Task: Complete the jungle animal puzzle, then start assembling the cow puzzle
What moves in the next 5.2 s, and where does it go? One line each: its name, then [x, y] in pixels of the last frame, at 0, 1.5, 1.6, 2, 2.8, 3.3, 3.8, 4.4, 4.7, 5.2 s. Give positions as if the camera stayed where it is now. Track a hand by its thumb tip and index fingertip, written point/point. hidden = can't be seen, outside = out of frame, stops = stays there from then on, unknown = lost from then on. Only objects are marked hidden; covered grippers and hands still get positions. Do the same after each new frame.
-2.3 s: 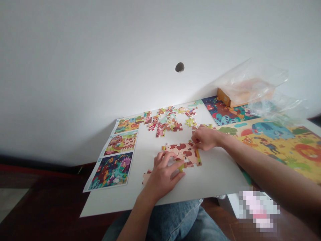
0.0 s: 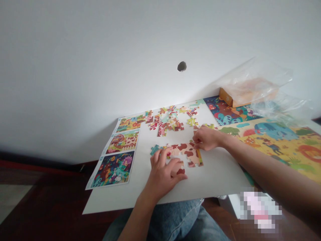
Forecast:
pink puzzle piece with brown cow spots: [179, 171] [179, 170] [179, 167] [178, 162] [176, 161] [177, 168] [177, 172] [174, 169] [177, 171] [178, 167]
left hand: [185, 176]/[180, 162] [177, 174]/[175, 163] [177, 171]/[175, 161] [177, 165]/[179, 159] [179, 164]/[171, 161] [175, 174]/[180, 163] [171, 173]/[183, 169] [178, 178]/[175, 163] [179, 179]/[179, 164] [180, 173]/[180, 163]

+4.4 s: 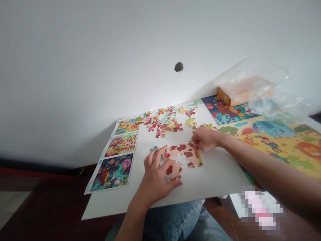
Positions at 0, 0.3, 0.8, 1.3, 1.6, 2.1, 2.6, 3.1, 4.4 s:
green puzzle piece with teal back: [154, 149] [154, 149] [154, 149] [154, 149] [154, 149] [154, 149] [154, 149] [154, 149] [159, 160]
pink puzzle piece with brown cow spots: [174, 170] [177, 172] [178, 168] [179, 161] stops
left hand: [178, 179]/[174, 164] [179, 180]/[178, 165] [180, 174]/[179, 164] [182, 166]/[179, 155] [180, 169]/[180, 158] [180, 170]/[184, 160] [182, 171]/[187, 160] [181, 172]/[185, 160] [162, 157]/[162, 148]
right hand: [196, 147]/[200, 147] [196, 147]/[200, 146] [195, 147]/[200, 146] [195, 147]/[200, 147] [195, 147]/[200, 147] [194, 148]/[199, 147] [195, 147]/[200, 147] [195, 147]/[200, 147] [190, 136]/[194, 137]

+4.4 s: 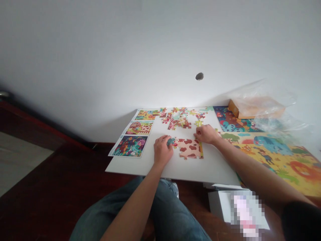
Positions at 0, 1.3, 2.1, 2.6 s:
green puzzle piece with teal back: [171, 142] [164, 137] [169, 131] [172, 136]
left hand: [170, 144]/[171, 138] [159, 137]/[162, 140] [164, 128]/[166, 132] [169, 131]/[172, 131]
right hand: [196, 134]/[199, 136] [194, 134]/[198, 137] [190, 144]/[196, 141] [191, 139]/[198, 139]

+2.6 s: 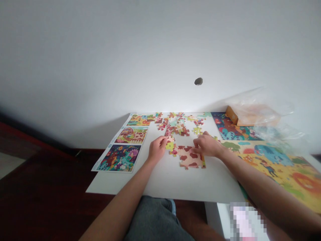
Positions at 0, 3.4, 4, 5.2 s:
green puzzle piece with teal back: [170, 146] [169, 146] [167, 135] [179, 147]
left hand: [167, 139]/[169, 139] [166, 139]/[167, 140] [162, 130]/[164, 133] [175, 143]/[178, 140]
right hand: [191, 149]/[198, 149] outside [208, 140]/[213, 138] [194, 145]/[187, 142]

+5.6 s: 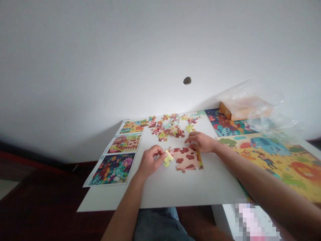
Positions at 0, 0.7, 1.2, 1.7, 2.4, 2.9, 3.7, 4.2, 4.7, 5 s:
green puzzle piece with teal back: [168, 158] [164, 168] [168, 169] [167, 168] [167, 169] [162, 167] [155, 158] [148, 151] stops
left hand: [164, 154]/[162, 156] [164, 176]/[168, 164] [166, 175]/[167, 163] [166, 172]/[166, 161] [166, 175]/[162, 167] [156, 163]/[161, 162] [151, 162]/[158, 158] [166, 134]/[162, 131] [164, 136]/[163, 130] [163, 133]/[164, 127]
right hand: [191, 146]/[185, 144] [189, 150]/[184, 145] [189, 150]/[184, 146] [188, 149]/[184, 146] [189, 149]/[184, 146] [189, 149]/[184, 146] [189, 149]/[184, 148] [190, 148]/[185, 147] [191, 145]/[187, 143] [193, 138]/[191, 135]

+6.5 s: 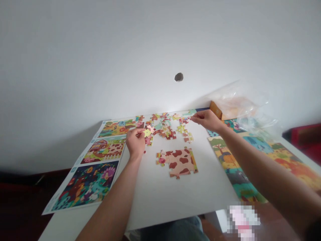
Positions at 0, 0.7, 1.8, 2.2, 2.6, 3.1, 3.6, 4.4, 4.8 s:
lime green and pale pink puzzle piece: [148, 132] [147, 131] [148, 136] [153, 135] [158, 137] [159, 141] [158, 141] stops
left hand: [142, 133]/[145, 130] [141, 133]/[145, 131] [151, 137]/[151, 132] [156, 137]/[156, 131] [161, 140]/[162, 133] [160, 144]/[165, 137] [163, 142]/[162, 134] [162, 142]/[165, 137] [156, 140]/[161, 134]
right hand: [192, 119]/[193, 122] [186, 126]/[183, 122] [184, 131]/[180, 126] [178, 139]/[173, 133] [177, 140]/[171, 135] [177, 142]/[169, 134] [177, 135]/[175, 130] [179, 132]/[176, 129] [177, 138]/[174, 131]

